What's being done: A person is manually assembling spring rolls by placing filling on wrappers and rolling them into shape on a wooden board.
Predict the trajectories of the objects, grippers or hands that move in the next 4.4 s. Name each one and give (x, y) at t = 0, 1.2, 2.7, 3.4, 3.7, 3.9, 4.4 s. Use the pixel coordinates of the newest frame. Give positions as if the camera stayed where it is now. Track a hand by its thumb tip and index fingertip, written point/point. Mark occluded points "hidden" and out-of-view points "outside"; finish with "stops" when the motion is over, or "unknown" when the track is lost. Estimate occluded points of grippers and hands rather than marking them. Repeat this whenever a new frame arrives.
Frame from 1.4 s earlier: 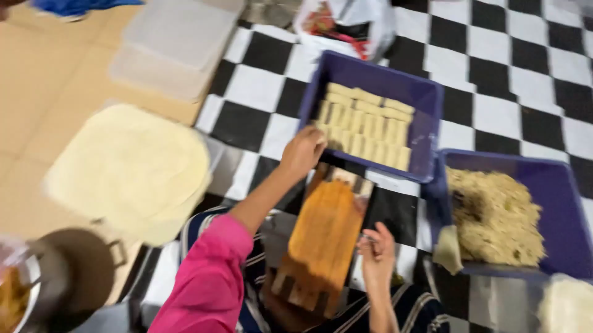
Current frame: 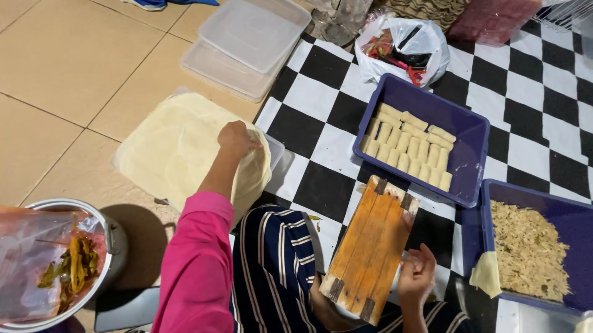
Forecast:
thin spring roll wrapper: (232, 153) (218, 144) (157, 133) (361, 196) (381, 209) (365, 211) (390, 293)
left hand: (260, 148)/(240, 140) (219, 133)/(207, 137) (152, 93)/(147, 108) (365, 185)/(357, 163) (387, 201)/(376, 179) (368, 198)/(359, 178) (358, 260)/(334, 269)
right hand: (411, 263)/(422, 248) (412, 261)/(425, 249) (379, 236)/(379, 234) (354, 227)/(391, 211) (376, 221)/(410, 216) (372, 232)/(380, 226) (385, 265)/(386, 272)

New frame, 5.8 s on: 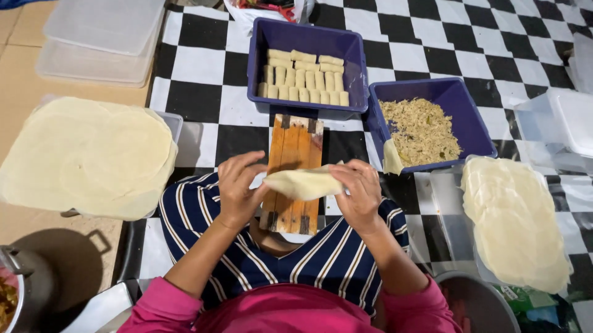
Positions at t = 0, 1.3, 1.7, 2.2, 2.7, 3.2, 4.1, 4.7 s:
thin spring roll wrapper: (304, 182) (298, 160) (299, 165) (296, 173) (296, 170) (296, 172) (296, 164) (296, 164)
left hand: (276, 174)/(268, 169) (274, 175)/(284, 167) (276, 201)/(280, 172) (285, 137)/(278, 144) (283, 147)/(283, 146) (280, 146)/(280, 139) (258, 158)/(260, 163) (247, 161)/(248, 162)
right hand: (327, 173)/(330, 172) (318, 180)/(313, 172) (320, 196)/(311, 179) (304, 145)/(300, 141) (304, 139)/(296, 131) (296, 144)/(289, 133) (408, 134)/(405, 133) (410, 127)/(414, 125)

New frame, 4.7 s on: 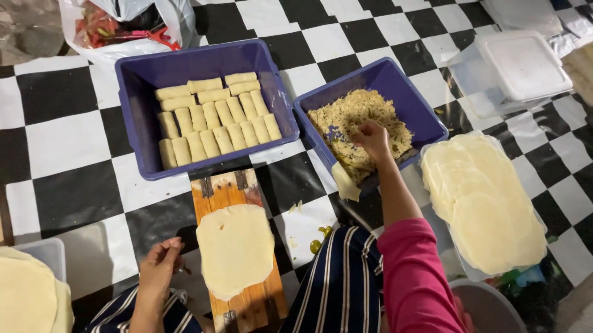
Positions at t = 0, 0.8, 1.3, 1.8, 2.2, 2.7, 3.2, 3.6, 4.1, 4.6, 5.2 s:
pinch of shredded filling: hidden hidden (351, 123) (253, 236) (237, 264) (235, 267) (239, 266) stops
left hand: (176, 245)/(178, 242) (179, 242)/(181, 239) (174, 243)/(176, 238) (187, 255)/(187, 250) (225, 273)/(220, 267) (230, 270)/(227, 265) (222, 269)/(221, 268) (237, 272)/(233, 261) (230, 271)/(230, 263) (234, 271)/(233, 266) (240, 267)/(236, 259)
right hand: (354, 137)/(358, 133) (335, 133)/(330, 127) (349, 120)/(349, 121) (257, 241)/(248, 231) (258, 258)/(243, 249) (249, 266)/(237, 266) (261, 253)/(257, 250) (257, 257)/(253, 255) (317, 228)/(315, 223) (252, 267)/(247, 268) (246, 259)/(243, 255)

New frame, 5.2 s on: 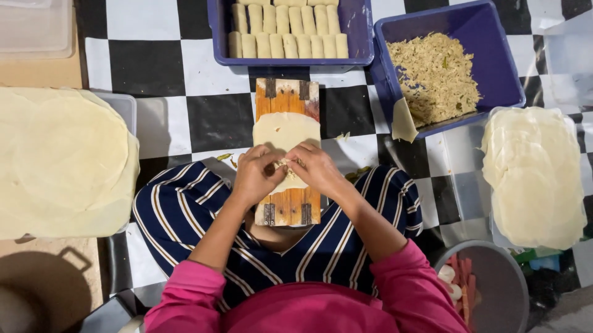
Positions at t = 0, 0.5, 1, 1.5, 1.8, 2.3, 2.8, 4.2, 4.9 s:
left hand: (284, 169)/(282, 161) (285, 168)/(283, 156) (267, 171)/(276, 163) (279, 174)/(276, 167) (279, 178)/(279, 166) (271, 175)/(266, 177) (280, 183)/(278, 182) (288, 180)/(297, 162) (295, 172)/(301, 161)
right hand: (291, 164)/(289, 159) (328, 152)/(326, 144) (349, 151)/(353, 133) (285, 181)/(288, 155) (285, 177)/(284, 162) (298, 173)/(298, 162) (288, 192)/(296, 179) (299, 164)/(300, 154) (307, 199)/(317, 174)

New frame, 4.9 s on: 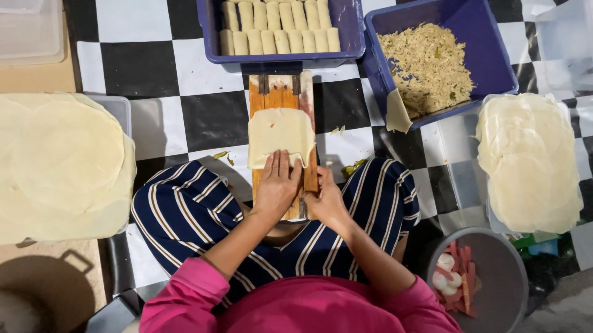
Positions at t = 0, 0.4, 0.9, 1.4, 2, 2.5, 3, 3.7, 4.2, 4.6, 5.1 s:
thin spring roll wrapper: (281, 140) (270, 139) (279, 141) (274, 138) (278, 137) (279, 137) (283, 139) (282, 139) (283, 134) (285, 126) (284, 111)
left hand: (293, 168)/(298, 157) (286, 169)/(289, 152) (285, 172)/(268, 143) (249, 159)/(245, 162) (283, 164)/(277, 160) (285, 166)/(278, 160) (295, 170)/(283, 158) (274, 150)/(270, 152) (275, 148)/(270, 138) (284, 147)/(281, 126) (271, 102)/(269, 88)
right hand: (306, 195)/(315, 170) (291, 202)/(305, 168) (316, 182)/(325, 157) (263, 164)/(268, 168) (274, 133)/(279, 113) (277, 135)/(281, 120) (299, 152)/(297, 147) (296, 148)/(294, 147) (293, 147)/(295, 135) (288, 133)/(291, 125) (291, 103)/(290, 99)

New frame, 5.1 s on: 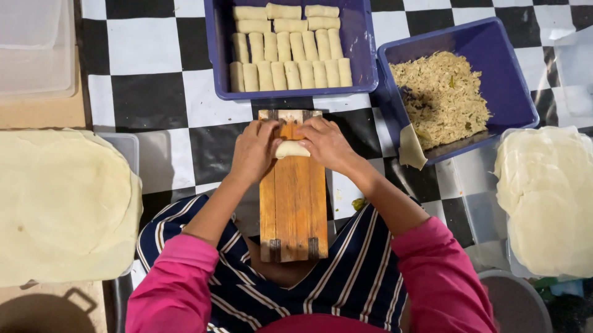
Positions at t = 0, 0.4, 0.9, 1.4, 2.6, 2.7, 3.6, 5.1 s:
thin spring roll wrapper: (293, 149) (290, 149) (289, 169) (286, 170) (302, 123) (302, 74) (326, 39) (314, 63)
left hand: (279, 139)/(277, 126) (282, 159)/(285, 140) (282, 170)/(269, 136) (285, 173)/(282, 139) (296, 126)/(288, 131) (298, 77)/(289, 80) (326, 42)/(319, 47) (119, 203)/(113, 205)
right hand: (299, 141)/(298, 136) (294, 160)/(294, 141) (294, 172)/(305, 145) (287, 178)/(286, 161) (328, 161)/(331, 141) (346, 149)/(350, 132) (342, 146)/(345, 131) (316, 180)/(318, 168)

